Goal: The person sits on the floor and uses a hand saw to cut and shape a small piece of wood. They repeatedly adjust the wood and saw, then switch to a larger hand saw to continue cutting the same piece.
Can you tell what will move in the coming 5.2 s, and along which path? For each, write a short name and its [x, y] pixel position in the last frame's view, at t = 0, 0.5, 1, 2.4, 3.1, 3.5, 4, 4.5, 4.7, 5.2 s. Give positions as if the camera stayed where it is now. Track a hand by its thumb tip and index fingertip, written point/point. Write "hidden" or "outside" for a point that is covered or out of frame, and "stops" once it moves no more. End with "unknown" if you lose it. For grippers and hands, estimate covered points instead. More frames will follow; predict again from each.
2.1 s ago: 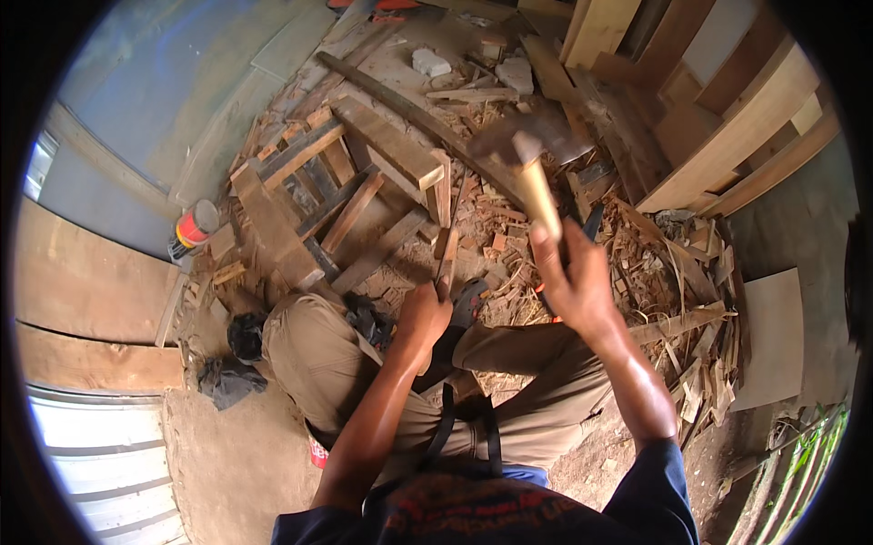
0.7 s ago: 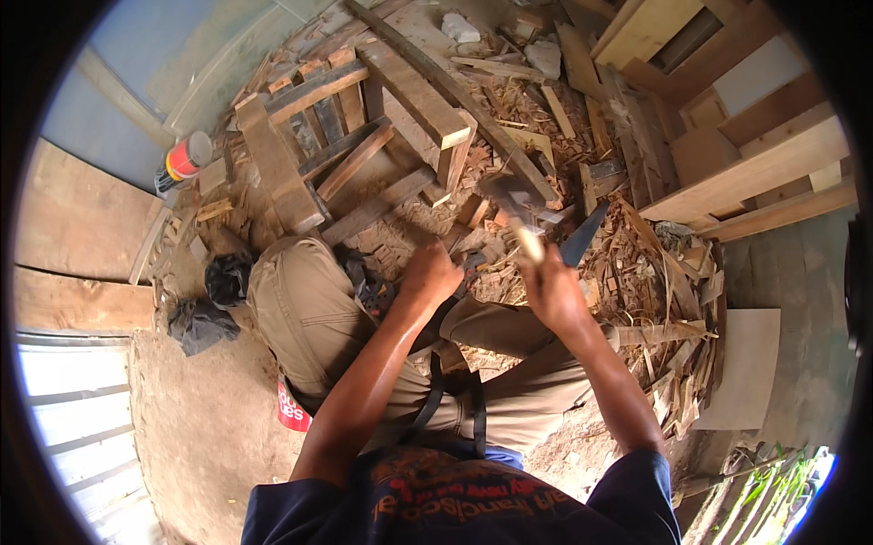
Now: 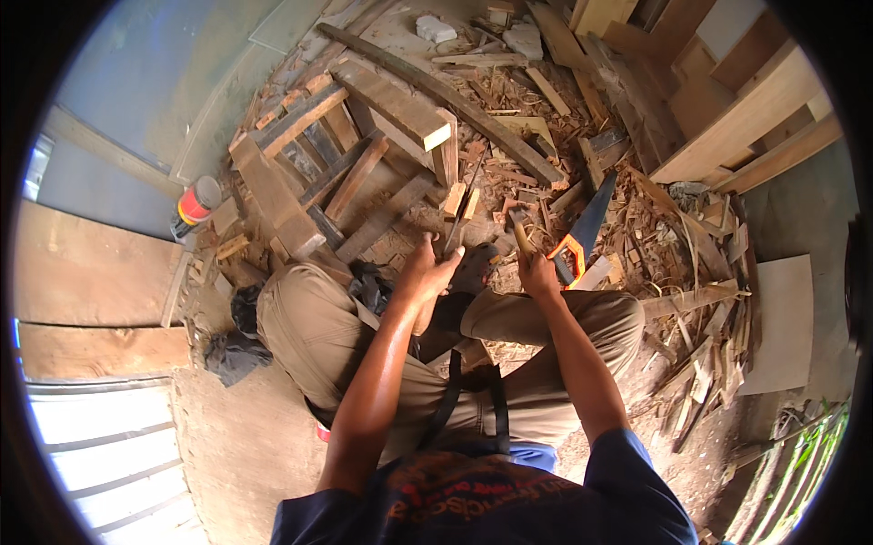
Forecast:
wooden-handled hammer: [521, 234] [493, 195] stops
wooden-handled machete: [456, 232] [460, 230] [469, 227] [472, 221] [445, 247] [434, 248] [443, 241] [453, 235] [464, 224] [443, 245]
short wood piece with notched end: [461, 203] [453, 197] [469, 205] [452, 250] stops
left hand: [464, 250]/[434, 238] [464, 241]/[448, 237] [473, 193]/[460, 196] [437, 241]/[434, 246] [431, 252]/[432, 250] stops
right hand: [520, 256]/[532, 262] [478, 278]/[475, 273] [457, 297]/[478, 294] [470, 301]/[484, 305] [459, 310]/[474, 317] [451, 312]/[464, 318] [455, 308]/[469, 316] [462, 303]/[475, 307] [460, 299]/[475, 304] [459, 307]/[472, 317]

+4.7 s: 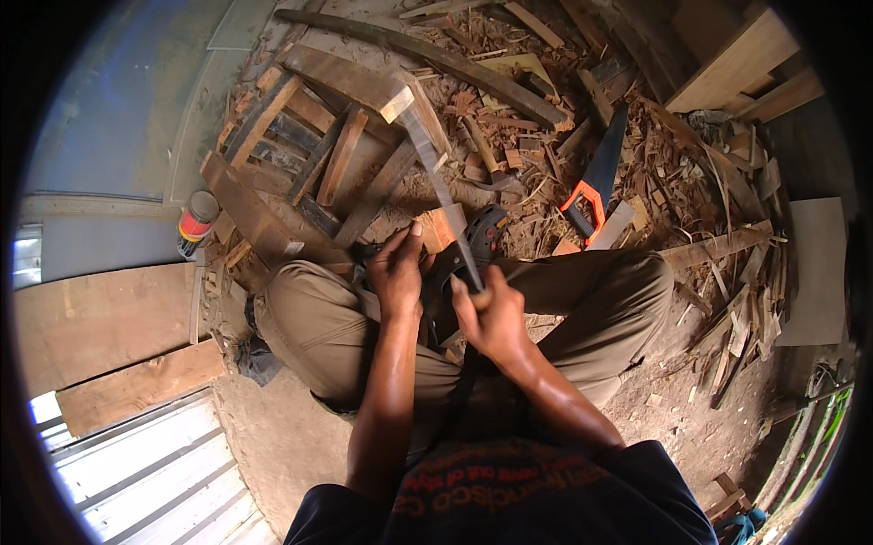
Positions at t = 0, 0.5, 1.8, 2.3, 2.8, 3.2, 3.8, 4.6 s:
wooden-handled machete: [445, 199] [430, 223] [434, 194] [438, 228] [439, 229] [437, 233] [449, 175] [434, 183]
short wood piece with notched end: [441, 228] [444, 233] [442, 228] [446, 235] [440, 230] [435, 225] [424, 202] [434, 207]
left hand: [415, 227]/[419, 226] [414, 230]/[416, 230] [411, 238]/[411, 237] [416, 240]/[414, 241] [409, 230]/[408, 231] [405, 225]/[403, 217] [400, 192]/[399, 185] [399, 199]/[399, 191]
right hand: [451, 287]/[472, 287] [457, 292]/[475, 297] [456, 297]/[473, 291] [465, 298]/[482, 298] [465, 294]/[484, 292] [457, 302]/[477, 301] [463, 254]/[469, 254] [450, 260]/[462, 259]

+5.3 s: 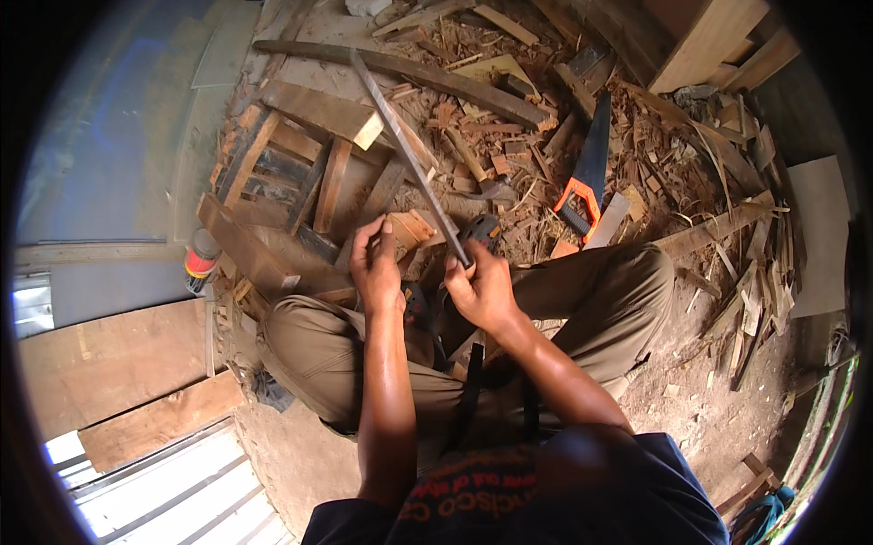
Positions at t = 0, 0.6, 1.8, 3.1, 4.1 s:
wooden-handled machete: [420, 177] [415, 226] [486, 206] [511, 187] [470, 199]
short wood piece with notched end: [416, 229] [422, 232] [416, 241] [383, 223] [445, 242]
left hand: [387, 224]/[387, 219] [387, 230]/[385, 225] [333, 221]/[375, 213] [319, 201]/[328, 195] [426, 232]/[425, 224]
right hand: [444, 265]/[455, 262] [444, 283]/[456, 279] [477, 242]/[487, 268] [493, 229]/[495, 249] [452, 250]/[458, 272]

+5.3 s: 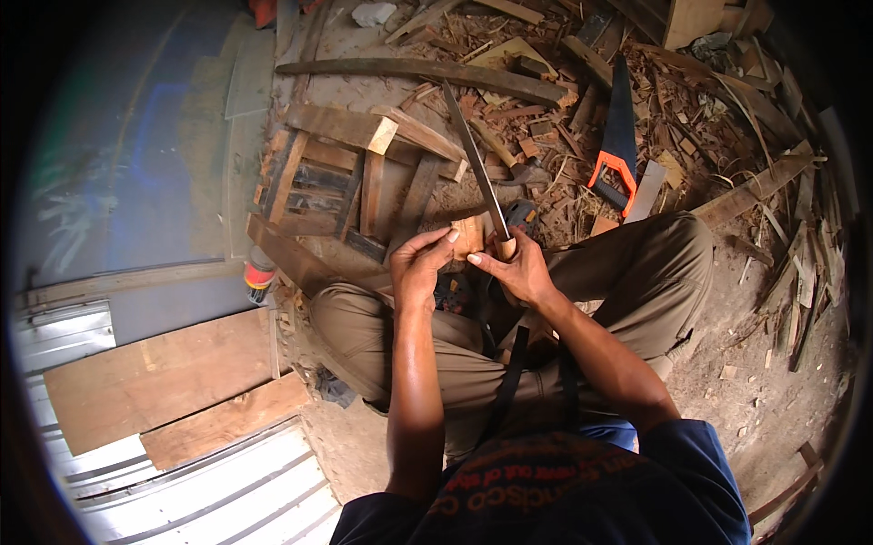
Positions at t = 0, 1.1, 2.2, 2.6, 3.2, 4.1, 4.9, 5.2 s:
wooden-handled machete: [482, 177] [433, 184] [418, 205] [425, 194] [446, 229] [439, 235] [454, 236] [443, 188]
short wood piece with notched end: [468, 237] [439, 219] [445, 234] [442, 233] [449, 234] stops
left hand: [452, 232]/[449, 228] [403, 218]/[398, 215] [406, 238]/[402, 230] [405, 240]/[399, 231] [413, 241]/[407, 233] [416, 246]/[410, 237] stops
right hand: [474, 257]/[492, 244] [459, 269]/[470, 262] [456, 283]/[468, 275] [460, 275]/[472, 264] [480, 289]/[485, 280] [480, 292]/[485, 283] [487, 292]/[496, 283] [474, 283]/[483, 273]

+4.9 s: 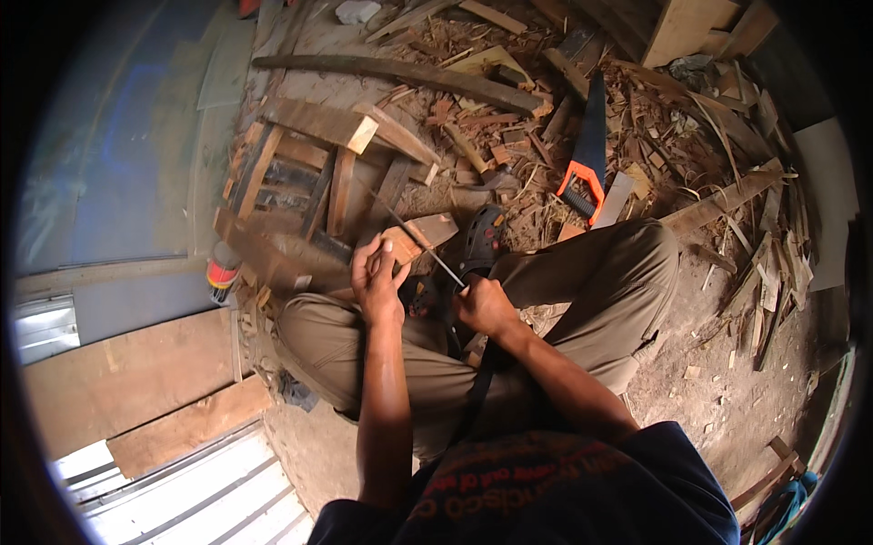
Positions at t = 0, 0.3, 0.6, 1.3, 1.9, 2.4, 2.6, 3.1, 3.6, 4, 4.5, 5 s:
wooden-handled machete: [423, 243] [417, 194] [415, 220] [475, 197] [475, 193] [478, 191] [509, 178] [499, 195] [487, 188] [429, 214] [384, 249] [383, 267]
short wood piece with notched end: [419, 237] [421, 238] [421, 239] [420, 235] [413, 235] [398, 228] [371, 236] [354, 250] [361, 237] [398, 244] [403, 267] [403, 266]
left hand: [389, 244]/[383, 237] [390, 245]/[384, 239] [394, 246]/[387, 240] [388, 239]/[382, 227] [354, 233]/[371, 215] [356, 225]/[337, 210] [304, 230]/[285, 215] [277, 233]/[275, 214] [356, 231]/[312, 213] [404, 241]/[369, 230] [380, 280]/[380, 273] [371, 283]/[380, 275]
right hand: [456, 298]/[464, 289] [445, 289]/[453, 279] [451, 290]/[460, 282] [474, 246]/[489, 250] [478, 248]/[492, 258] [476, 243]/[484, 261] [490, 226]/[491, 241] [478, 238]/[484, 246] [479, 240]/[489, 253] [456, 265]/[469, 273] [433, 295]/[451, 298] [428, 295]/[444, 304]

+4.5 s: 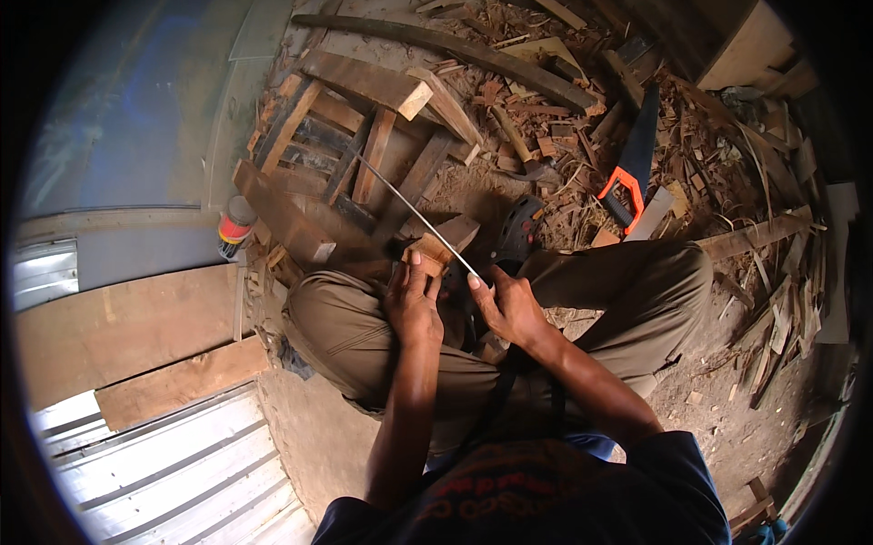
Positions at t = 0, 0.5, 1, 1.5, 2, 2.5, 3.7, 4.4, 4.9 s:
wooden-handled machete: [424, 222] [421, 241] [418, 225] [419, 194] [418, 249] [418, 216] [413, 247] [420, 206] [428, 193]
short wood piece with notched end: [442, 244] [442, 243] [442, 241] [434, 239] [432, 244] [438, 240] [420, 245] [425, 215] [424, 203]
left hand: [417, 254]/[414, 247] [406, 256]/[415, 249] [401, 256]/[407, 247] [396, 251]/[391, 239] [390, 252]/[387, 245] [394, 250]/[391, 240] [375, 261]/[383, 255] [381, 207]/[393, 215] [383, 188]/[394, 199]
right hand: [472, 279]/[486, 284] [466, 279]/[478, 289] [468, 276]/[477, 283] [466, 272]/[475, 283] [461, 283]/[474, 291] [465, 266]/[479, 278] [448, 300]/[464, 291] [444, 278]/[460, 270] [442, 266]/[460, 257]

